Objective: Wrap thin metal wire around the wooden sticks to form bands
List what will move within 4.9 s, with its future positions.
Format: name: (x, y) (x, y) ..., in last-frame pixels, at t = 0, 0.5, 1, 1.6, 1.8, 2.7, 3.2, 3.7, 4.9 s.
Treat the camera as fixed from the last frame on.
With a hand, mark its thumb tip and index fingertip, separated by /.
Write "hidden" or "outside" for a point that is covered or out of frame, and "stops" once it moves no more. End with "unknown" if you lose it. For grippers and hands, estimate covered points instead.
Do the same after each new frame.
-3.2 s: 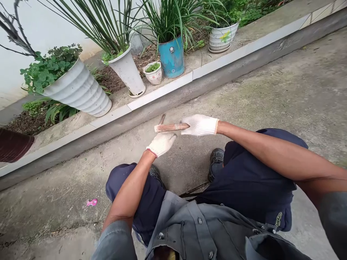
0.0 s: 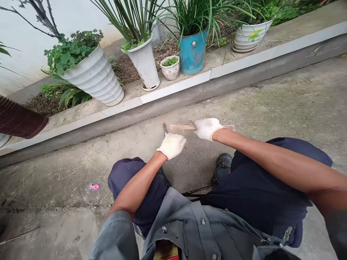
long wooden stick with wire band: (195, 132) (191, 128) (187, 107) (193, 116) (189, 105) (190, 102) (194, 117) (190, 106) (185, 101)
short wooden stick wound with wire: (166, 131) (158, 139) (147, 137) (150, 136) (150, 136) (146, 134) (143, 137) (140, 138) (145, 142)
thin metal wire: (184, 131) (179, 130) (174, 108) (179, 120) (176, 107) (178, 101) (179, 120) (176, 104) (173, 101)
left hand: (185, 140)/(180, 144) (174, 120)/(172, 125) (174, 118)/(170, 126) (175, 122)/(170, 128) (176, 119)/(172, 126) (174, 116)/(171, 124) (172, 113)/(169, 118) (171, 106)/(166, 110) (173, 110)/(171, 118)

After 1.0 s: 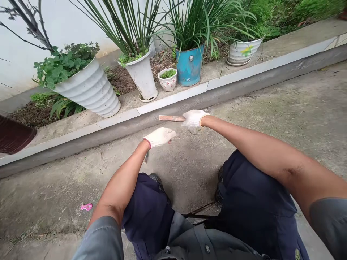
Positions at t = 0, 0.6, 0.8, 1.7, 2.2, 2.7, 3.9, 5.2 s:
long wooden stick with wire band: (188, 120) (194, 129) (190, 118) (191, 116) (196, 131) (191, 119) (187, 116) (191, 127)
short wooden stick wound with wire: (147, 154) (150, 151) (151, 151) (145, 149) (143, 153) (139, 154) (146, 159) (144, 170)
thin metal wire: (175, 122) (181, 134) (177, 121) (179, 115) (180, 134) (177, 117) (174, 115) (177, 130)
left hand: (175, 133)/(171, 142) (176, 136)/(171, 142) (178, 133)/(173, 140) (175, 131)/(172, 138) (172, 127)/(169, 132) (171, 120)/(166, 123) (174, 124)/(172, 132) (168, 128)/(164, 136)
right hand: (182, 126)/(186, 123) (195, 137)/(194, 134) (183, 124)/(187, 122) (182, 121)/(188, 121) (193, 140)/(194, 137) (187, 124)/(189, 121) (179, 123)/(182, 122) (190, 135)/(188, 132)

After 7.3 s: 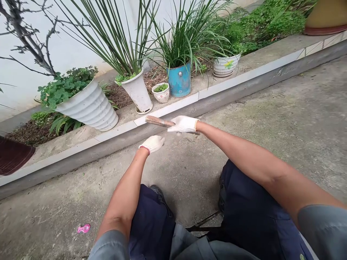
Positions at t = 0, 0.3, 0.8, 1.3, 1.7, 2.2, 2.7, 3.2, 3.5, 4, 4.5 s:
long wooden stick with wire band: (176, 126) (180, 148) (178, 125) (185, 141) (175, 125) (186, 136) (176, 127) (186, 129) (180, 122) (185, 147) (182, 120)
thin metal wire: (163, 124) (168, 151) (164, 123) (172, 146) (162, 122) (172, 141) (161, 125) (172, 130) (167, 120) (173, 151) (169, 116)
left hand: (164, 140)/(162, 147) (162, 137)/(160, 144) (165, 138)/(163, 145) (161, 135)/(158, 142) (162, 134)/(160, 141) (165, 135)/(161, 142) (162, 134)/(161, 141) (168, 136)/(164, 142) (165, 138)/(163, 145) (165, 134)/(163, 140) (167, 136)/(165, 143)
right hand: (168, 132)/(173, 132) (180, 155)/(183, 151) (171, 131)/(176, 130) (184, 151)/(184, 147) (166, 131)/(170, 131) (184, 146)/(184, 142) (168, 137)/(173, 137) (184, 136)/(185, 132) (172, 128)/(177, 128) (187, 155)/(189, 151) (174, 127)/(178, 129)

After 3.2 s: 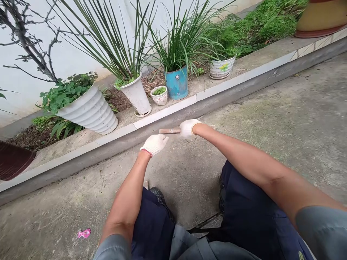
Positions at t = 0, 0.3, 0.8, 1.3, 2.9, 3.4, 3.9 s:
long wooden stick with wire band: (184, 130) (178, 124) (183, 148) (180, 122) (189, 128) (180, 143) (189, 123)
short wooden stick wound with wire: (147, 187) (147, 187) (147, 187) (151, 184) (155, 184) (160, 183) (160, 183)
thin metal wire: (171, 131) (165, 122) (172, 153) (167, 118) (174, 128) (166, 145) (173, 127)
right hand: (182, 138)/(183, 134) (170, 130)/(175, 129) (185, 156)/(187, 152) (172, 129)/(176, 130) (184, 135)/(185, 132) (176, 153)/(181, 150) (183, 128)/(184, 124)

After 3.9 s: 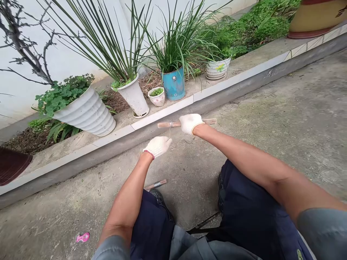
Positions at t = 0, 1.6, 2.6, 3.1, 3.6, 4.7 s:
long wooden stick with wire band: (187, 123) (191, 138) (192, 133) (186, 148) (188, 129) (184, 133)
thin metal wire: (171, 128) (177, 143) (177, 136) (174, 151) (174, 131) (171, 133)
left hand: (170, 140)/(167, 147) (168, 140)/(165, 146) (172, 141)/(169, 149) (169, 143)/(167, 149) (177, 143)/(172, 151) (174, 143)/(171, 151)
right hand: (181, 129)/(182, 125) (187, 147)/(186, 142) (188, 139)/(188, 134) (187, 160)/(190, 156) (185, 137)/(188, 133) (178, 143)/(183, 141)

